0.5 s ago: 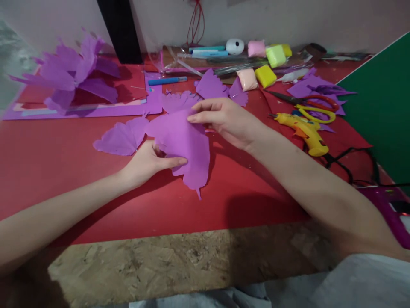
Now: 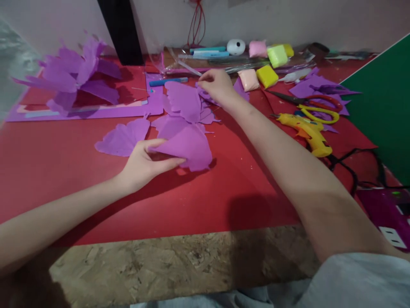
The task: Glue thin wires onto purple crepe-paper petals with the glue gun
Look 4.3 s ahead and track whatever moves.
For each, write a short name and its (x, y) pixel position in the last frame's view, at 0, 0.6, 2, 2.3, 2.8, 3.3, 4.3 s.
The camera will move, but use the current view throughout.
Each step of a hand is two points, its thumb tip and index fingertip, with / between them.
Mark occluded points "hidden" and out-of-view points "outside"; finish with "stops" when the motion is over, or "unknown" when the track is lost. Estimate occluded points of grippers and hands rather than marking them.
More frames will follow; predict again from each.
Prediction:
purple crepe-paper petal: (186, 145) (194, 181) (195, 189) stops
left hand: (188, 161)/(181, 158) (177, 177)/(193, 184) (187, 189)/(197, 197) (184, 189)/(200, 200) (181, 188)/(198, 204) (179, 188)/(197, 204) (187, 178)/(204, 191)
right hand: (195, 87)/(197, 90) (214, 111)/(212, 114) (205, 182)/(203, 185) (205, 183)/(202, 186) (204, 182)/(201, 185) (213, 167)/(214, 169) (213, 163)/(218, 169)

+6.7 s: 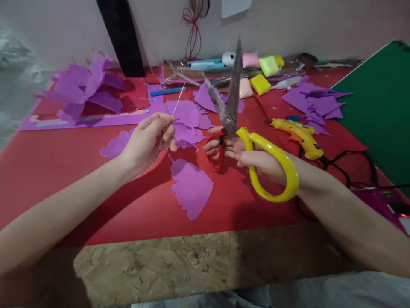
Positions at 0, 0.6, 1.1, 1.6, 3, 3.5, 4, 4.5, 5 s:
scissors with red and yellow handles: (233, 128) (203, 142) (204, 132) (207, 116) (294, 108) (294, 113) stops
thin silver wire: (177, 102) (186, 128) (190, 120) (192, 108) (208, 145) (195, 179) (201, 195) (202, 189) (201, 188)
left hand: (164, 121)/(170, 122) (176, 127)/(181, 133) (182, 122)/(183, 128) (192, 113)/(192, 118) (202, 150)/(204, 149) (210, 165)/(210, 141) (193, 185)/(197, 183) (194, 186)/(197, 181) (193, 186)/(199, 179)
right hand: (229, 161)/(208, 144) (201, 162)/(202, 166) (199, 143)/(208, 154) (198, 125)/(210, 133) (280, 90)/(279, 85) (212, 165)/(206, 168) (210, 175)/(203, 181) (207, 174)/(202, 175) (203, 191)/(202, 183)

